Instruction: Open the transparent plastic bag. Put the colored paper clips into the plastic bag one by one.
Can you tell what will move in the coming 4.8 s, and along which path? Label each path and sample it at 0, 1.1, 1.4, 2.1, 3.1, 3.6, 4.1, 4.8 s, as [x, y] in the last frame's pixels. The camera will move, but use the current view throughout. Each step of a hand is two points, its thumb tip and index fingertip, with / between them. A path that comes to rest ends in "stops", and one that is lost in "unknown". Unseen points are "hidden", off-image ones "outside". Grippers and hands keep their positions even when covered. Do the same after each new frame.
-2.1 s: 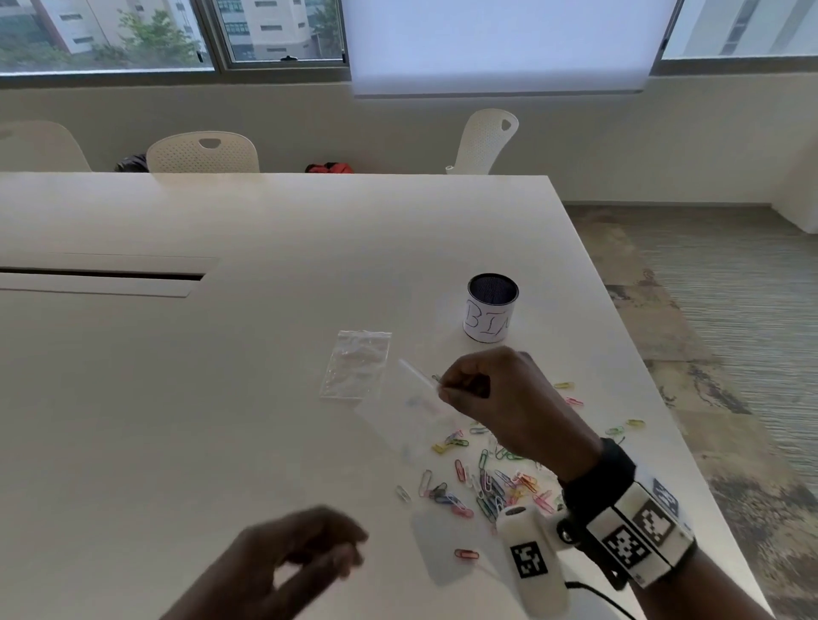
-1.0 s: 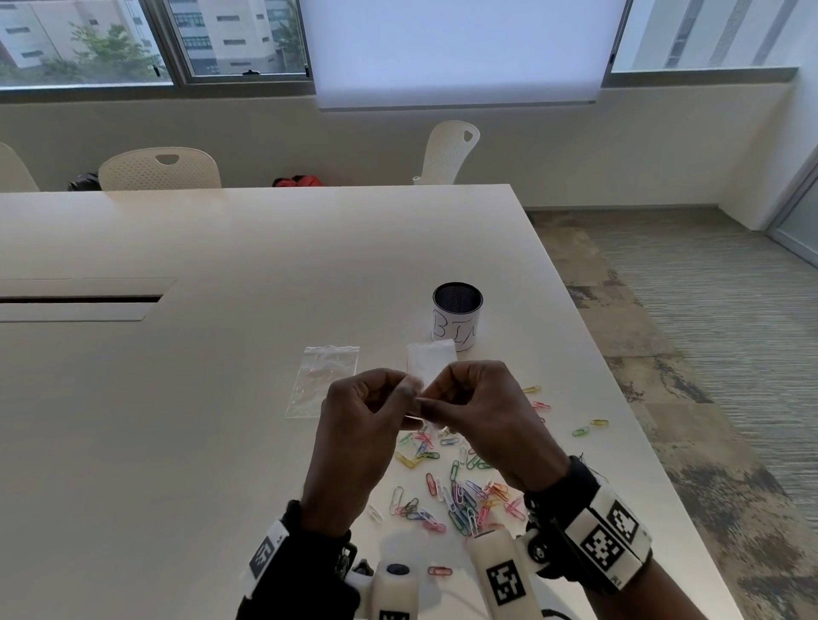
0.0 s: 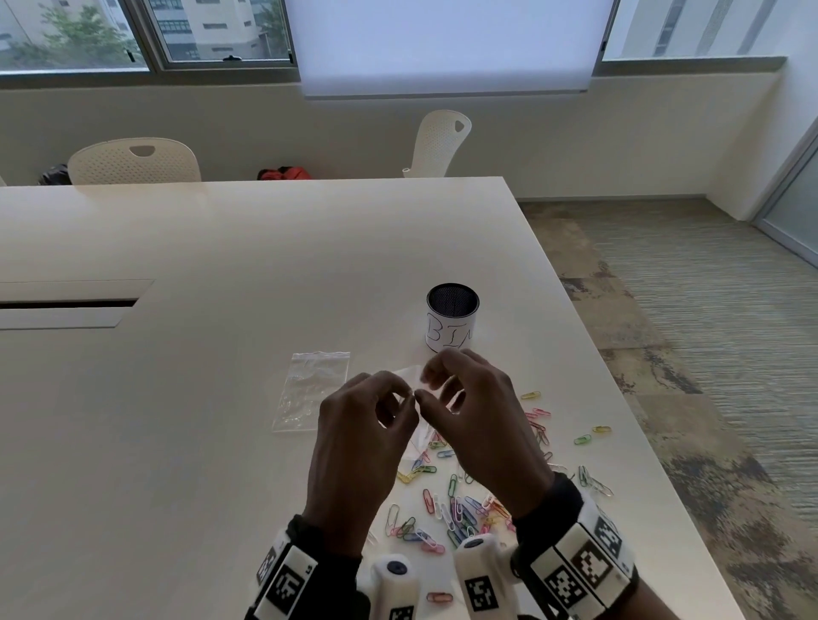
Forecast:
clear plastic zip bag: [412, 407] [412, 397] [402, 418] [311, 459] [353, 455] [357, 452] [360, 450] [351, 459]
bunch of colored paper clips: hidden hidden hidden hidden [423, 437] [432, 431] [420, 408] [354, 446]
left hand: [417, 399]/[416, 394] [449, 440]/[406, 361] [432, 479]/[405, 357] [331, 495]/[318, 423] [369, 485]/[352, 419] [373, 483]/[356, 418] [374, 480]/[359, 418] [364, 482]/[360, 425]
right hand: [417, 394]/[421, 383] [436, 386]/[443, 379] [413, 410]/[420, 387] [416, 404]/[406, 393] [414, 467]/[407, 429] [433, 434]/[429, 436] [430, 420]/[426, 408] [365, 452]/[355, 439]

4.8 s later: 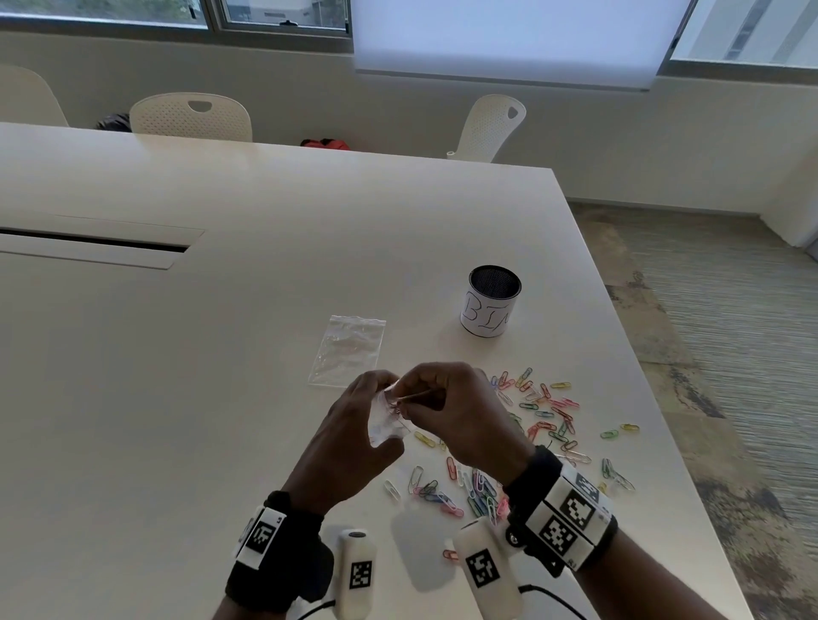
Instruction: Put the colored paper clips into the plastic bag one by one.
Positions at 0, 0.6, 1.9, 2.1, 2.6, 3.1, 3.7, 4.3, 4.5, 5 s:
bunch of colored paper clips: hidden hidden [452, 427] [451, 432] [460, 445] [460, 443] [469, 399] [396, 404] [391, 402] hidden
left hand: [395, 439]/[397, 386] [385, 436]/[379, 380] [377, 441]/[377, 384] [385, 440]/[384, 381] [388, 441]/[388, 380] [393, 442]/[394, 380] [396, 441]/[397, 381] [394, 441]/[393, 380] [395, 443]/[395, 383] [380, 438]/[379, 381]
right hand: [403, 410]/[395, 396] [436, 371]/[421, 368] [442, 448]/[437, 411] [436, 463]/[427, 410] [452, 479]/[432, 434] [461, 433]/[451, 438] [461, 407]/[462, 392] [397, 418]/[393, 397] [400, 417]/[394, 394] [410, 466]/[408, 455]

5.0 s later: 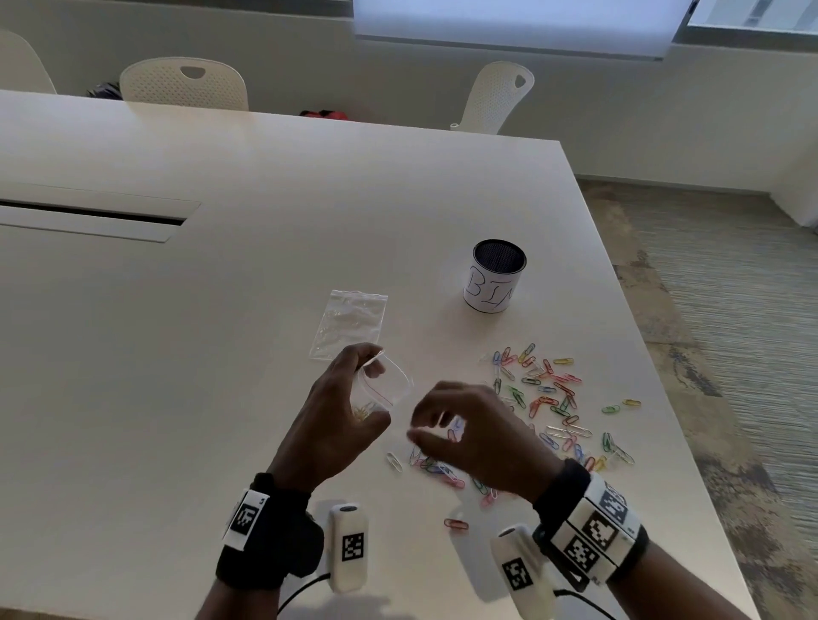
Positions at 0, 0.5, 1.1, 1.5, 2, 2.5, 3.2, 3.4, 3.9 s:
clear plastic zip bag: [381, 386] [376, 389] [386, 389] [396, 390] [405, 389] [405, 391] [401, 393] [395, 396] [404, 389]
bunch of colored paper clips: hidden hidden [481, 478] [493, 438] [491, 428] [496, 410] [421, 376] [402, 390] hidden
left hand: [382, 411]/[381, 354] [380, 415]/[377, 356] [384, 416]/[387, 356] [394, 418]/[397, 357] [405, 416]/[407, 354] [406, 417]/[409, 355] [407, 416]/[412, 357] [400, 412]/[410, 363] [406, 417]/[407, 354]
right hand: [412, 437]/[410, 427] [420, 471]/[415, 471] [460, 497]/[454, 492] [479, 471]/[461, 402] [485, 433]/[470, 413] [499, 415]/[494, 406] [418, 385]/[408, 371] [406, 385]/[393, 371] [441, 353]/[439, 348]

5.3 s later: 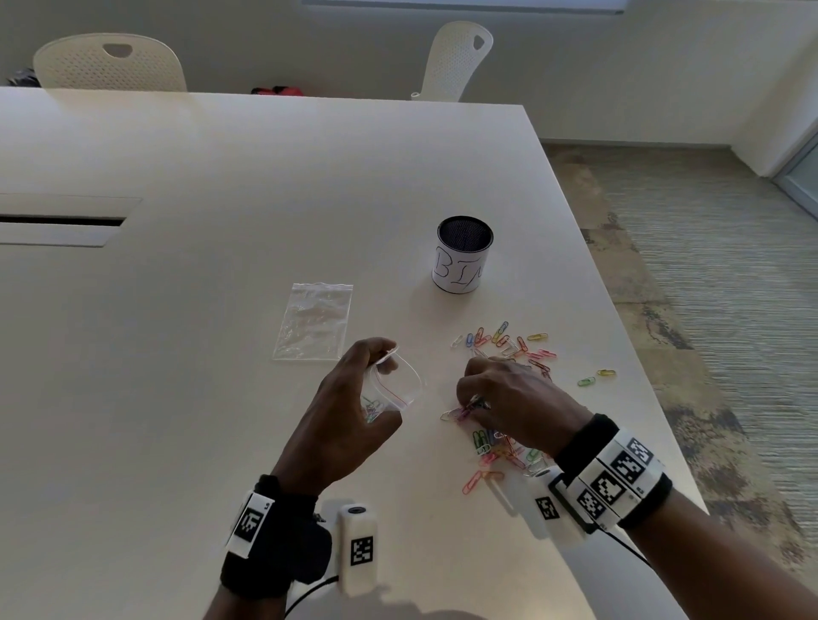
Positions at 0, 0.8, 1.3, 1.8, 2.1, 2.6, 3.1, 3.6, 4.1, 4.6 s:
bunch of colored paper clips: [472, 405] [480, 371] [403, 375] [392, 381] hidden hidden hidden hidden hidden hidden
bunch of colored paper clips: hidden hidden hidden hidden [485, 339] [491, 336] [478, 346] [493, 356] [488, 366] [491, 352]
right hand: [465, 414]/[459, 404] [485, 377]/[483, 366] [412, 369]/[410, 355] [413, 373]/[399, 360] [505, 324]/[498, 313] [511, 328]/[495, 324] [470, 370]/[464, 353] [486, 378]/[477, 353] [492, 360]/[492, 363] [501, 348]/[496, 341]

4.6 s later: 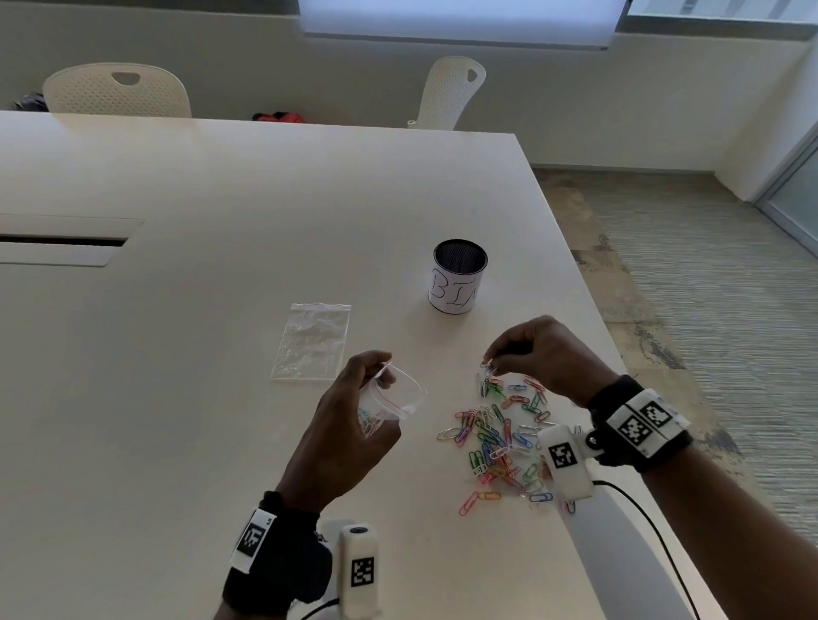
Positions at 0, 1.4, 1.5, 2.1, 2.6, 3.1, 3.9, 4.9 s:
clear plastic zip bag: [390, 398] [410, 398] [413, 398] [422, 397] stops
bunch of colored paper clips: hidden hidden hidden [538, 391] [525, 389] [518, 399] [504, 383] hidden
left hand: [391, 422]/[388, 361] [426, 421]/[411, 368] [428, 420]/[413, 366] [437, 419]/[426, 365] [441, 422]/[431, 366] [442, 419]/[429, 362] stops
right hand: [497, 368]/[491, 361] [510, 348]/[503, 339] [571, 359]/[564, 351] [549, 390]/[540, 381] [529, 391]/[517, 374] [521, 393]/[512, 394] [513, 383]/[510, 375] [470, 364]/[463, 349]

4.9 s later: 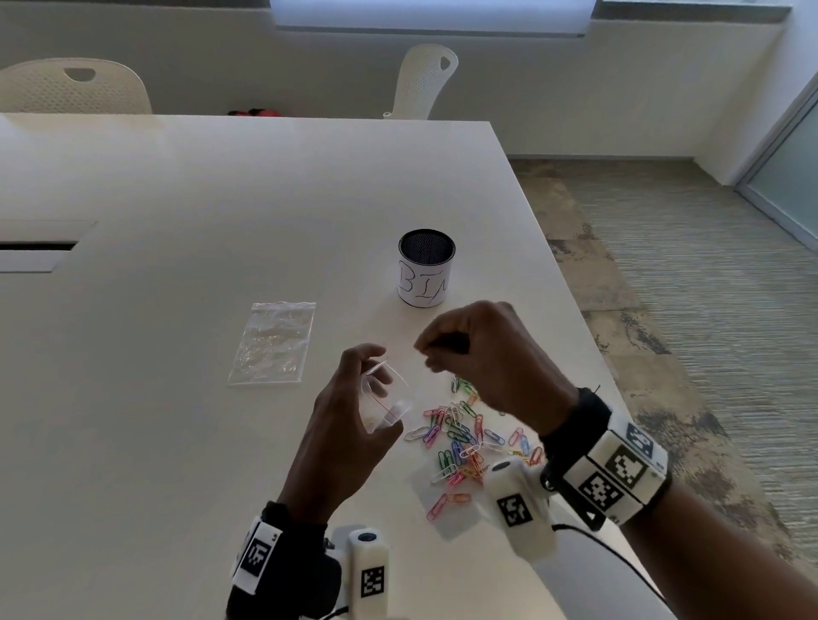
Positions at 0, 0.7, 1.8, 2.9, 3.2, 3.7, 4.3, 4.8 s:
bunch of colored paper clips: hidden [462, 375] [462, 405] [371, 384] hidden hidden hidden hidden
bunch of colored paper clips: hidden hidden hidden hidden [435, 427] [429, 430] [458, 434] [458, 428]
right hand: [431, 359]/[423, 343] [482, 370]/[454, 352] [465, 405]/[459, 413] [379, 388]/[369, 382] [432, 361]/[422, 355] [411, 446]/[404, 419] [453, 460]/[432, 416] [456, 421]/[455, 428]

